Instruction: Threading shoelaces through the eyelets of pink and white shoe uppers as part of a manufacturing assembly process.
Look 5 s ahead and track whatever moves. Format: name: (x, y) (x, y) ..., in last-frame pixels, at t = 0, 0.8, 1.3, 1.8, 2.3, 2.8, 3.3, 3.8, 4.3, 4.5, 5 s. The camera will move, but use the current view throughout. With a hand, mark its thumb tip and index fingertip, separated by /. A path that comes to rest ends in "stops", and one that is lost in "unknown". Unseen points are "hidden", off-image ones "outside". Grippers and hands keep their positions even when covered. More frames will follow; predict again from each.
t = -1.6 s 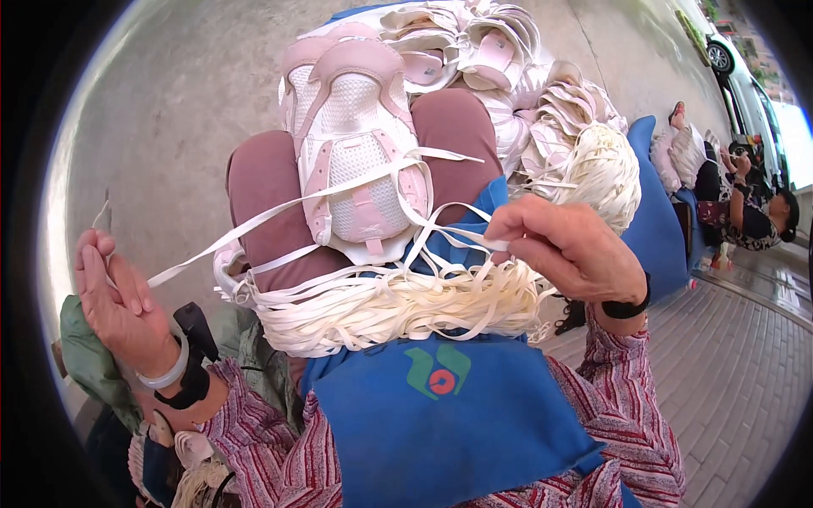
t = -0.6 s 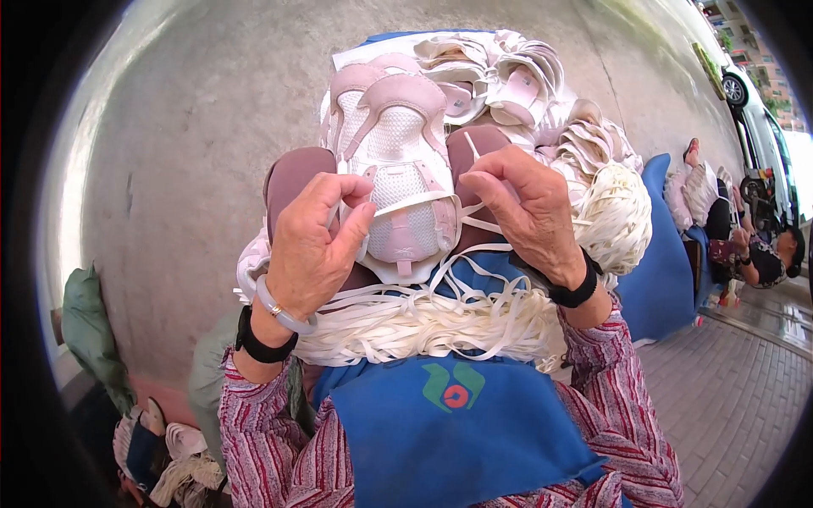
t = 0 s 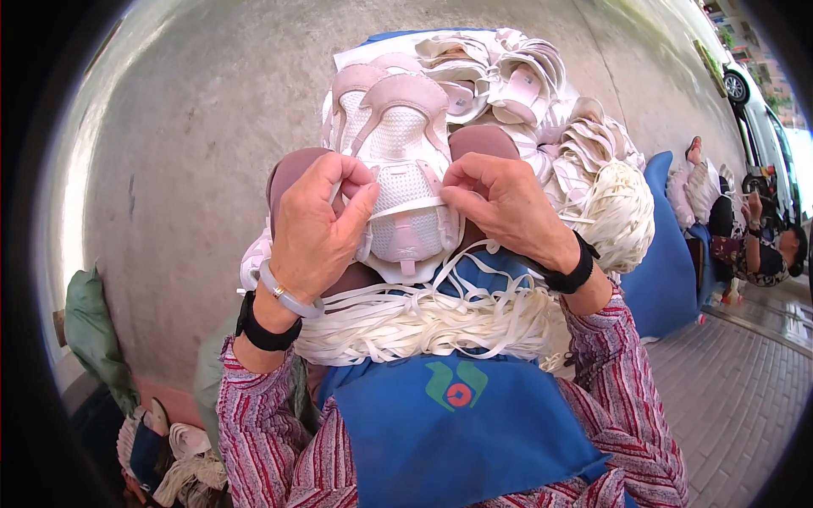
left hand: (371, 186)/(363, 183) (382, 175)/(369, 180) (395, 193)/(371, 186) (392, 185)/(382, 170) (394, 183)/(385, 170) (395, 187)/(382, 176) (399, 199)/(367, 190) (401, 186)/(374, 190) (399, 178)/(389, 164) stops
right hand: (455, 188)/(452, 184) (438, 175)/(438, 164) (429, 178)/(432, 170) unknown

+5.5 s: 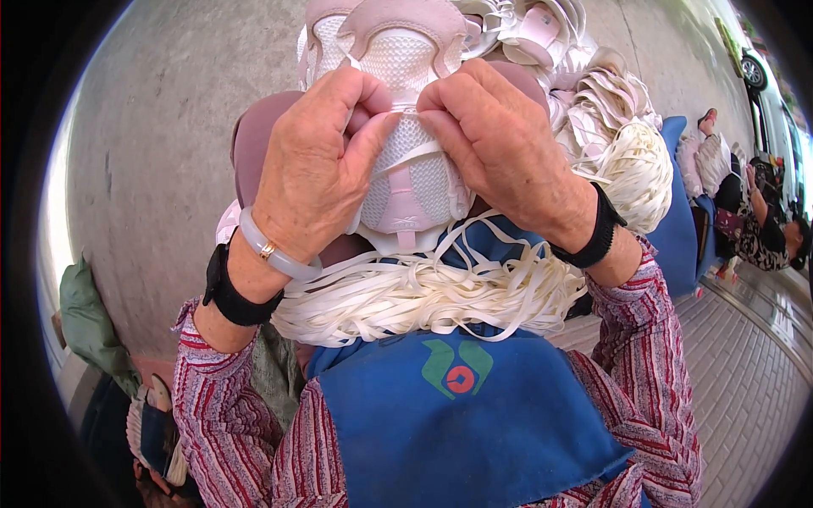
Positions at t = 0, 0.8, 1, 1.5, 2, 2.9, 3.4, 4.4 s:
pink and white shoe upper: (401, 118) (402, 117) (401, 119) (400, 119) (396, 120) (393, 124) (401, 122) (388, 129)
white shoelace: (410, 154) (410, 155) (410, 157) (409, 156) (403, 157) (387, 163) (404, 161) (332, 195)
left hand: (388, 119)/(380, 108) (389, 118)/(384, 107) (388, 120)/(382, 109) (387, 120)/(381, 110) (382, 126)/(371, 110) (359, 125)/(358, 111) (363, 133)/(363, 121) (280, 123)/(304, 113)
right hand: (426, 126)/(436, 112) (436, 121)/(436, 108) (428, 117)/(434, 109) (426, 120)/(433, 103) (436, 129)/(427, 112) (419, 126)/(419, 112) (443, 141)/(449, 111) (392, 151)/(372, 136)

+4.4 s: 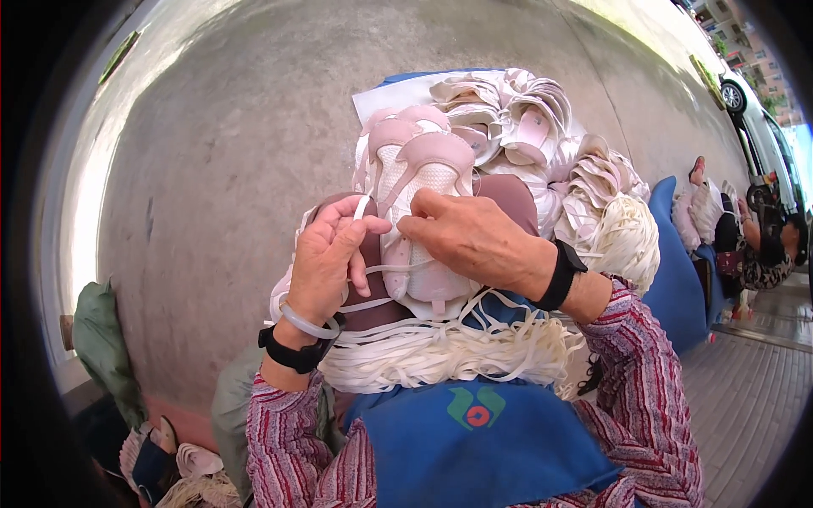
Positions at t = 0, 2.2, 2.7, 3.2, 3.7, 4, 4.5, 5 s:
white shoelace: (387, 268) (317, 248) (310, 242) (381, 233) (380, 250) (469, 292) (435, 224) (426, 212)
right hand: (429, 240)/(416, 229) (481, 257)/(480, 239) (475, 249)/(476, 236) (475, 259)/(484, 204) (503, 262)/(474, 248) (778, 230)/(772, 222) (569, 204)/(564, 179) (468, 213)/(472, 209)

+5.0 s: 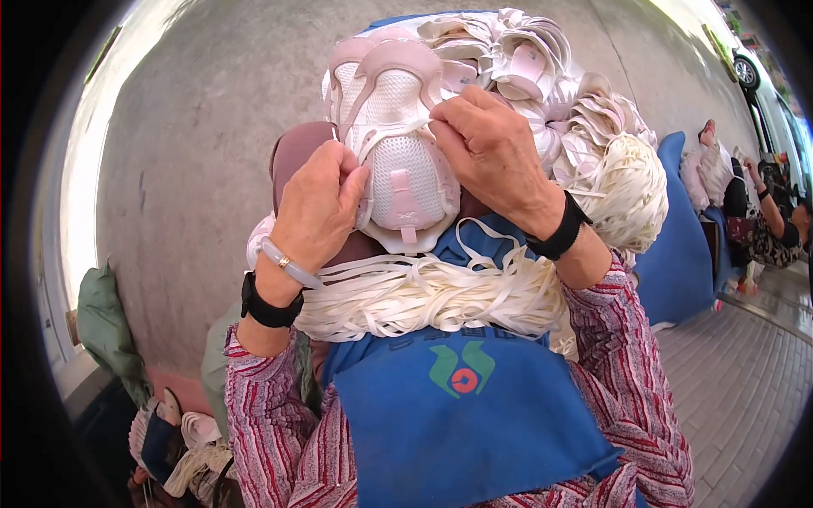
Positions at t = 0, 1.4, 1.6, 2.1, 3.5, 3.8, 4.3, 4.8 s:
white shoelace: (391, 132) (396, 136) (395, 135) (393, 133) (393, 136) (388, 138) (396, 133) (410, 141)
left hand: (362, 168)/(351, 165) (341, 172)/(337, 170) (322, 148)/(325, 141) (345, 190)/(349, 174) (359, 140)/(358, 134) (351, 143)/(341, 150) (363, 135)/(351, 132) (416, 156)/(381, 142)
right hand: (439, 130)/(443, 126) (444, 144)/(447, 136) (451, 114)/(458, 109) (449, 137)/(440, 128) (437, 128)/(447, 128) (432, 139)/(440, 143) (437, 170)/(443, 121) (447, 166)/(450, 145)

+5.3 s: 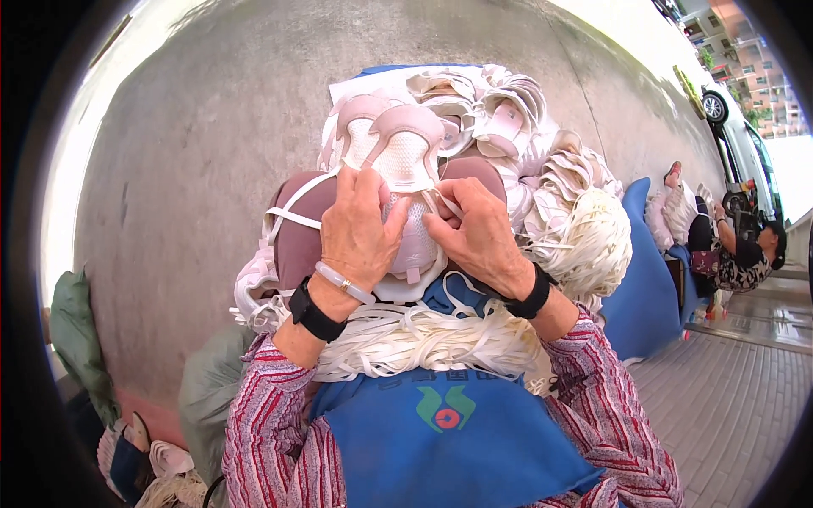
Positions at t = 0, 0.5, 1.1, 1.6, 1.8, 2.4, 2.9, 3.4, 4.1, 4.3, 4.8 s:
white shoelace: (409, 188) (416, 203) (361, 178) (381, 189) (381, 186) (381, 185) (377, 181) (367, 186) (374, 188) (388, 198) (357, 190)
left hand: (403, 204)/(382, 197) (408, 212)/(399, 204) (404, 222)/(402, 211) (385, 229)/(381, 206) (379, 242)/(380, 195) (361, 229)/(361, 178) (350, 214)/(367, 175) (356, 212)/(364, 177) (363, 220)/(361, 187) (386, 279)/(376, 221) (398, 295)/(379, 221)
right hand: (431, 215)/(441, 192) (435, 226)/(432, 210) (433, 225)/(427, 210) (414, 222)/(406, 211) (413, 215)/(410, 205) (387, 220)/(393, 213) (377, 209)/(392, 206) (376, 207)/(388, 200) (388, 212)/(403, 209) (432, 254)/(446, 252) (370, 186)/(366, 177)

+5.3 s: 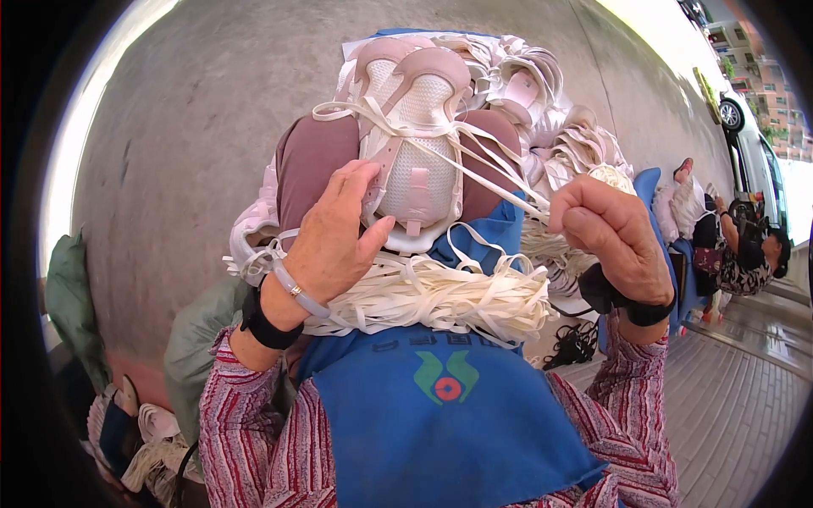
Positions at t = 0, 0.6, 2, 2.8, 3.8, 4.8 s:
white shoelace: (432, 150) (467, 167) (420, 190) (420, 199) (412, 208) (412, 211)
left hand: (381, 222)/(375, 164) (364, 168)/(356, 143) (389, 136)/(377, 137) (430, 93)/(404, 44) (392, 146)/(378, 143) (393, 163)/(374, 151)
right hand: (578, 217)/(564, 232) (695, 201)/(686, 181) (469, 195)/(474, 185) (408, 284)/(436, 281) (429, 142)/(442, 140) (440, 133)/(446, 132)

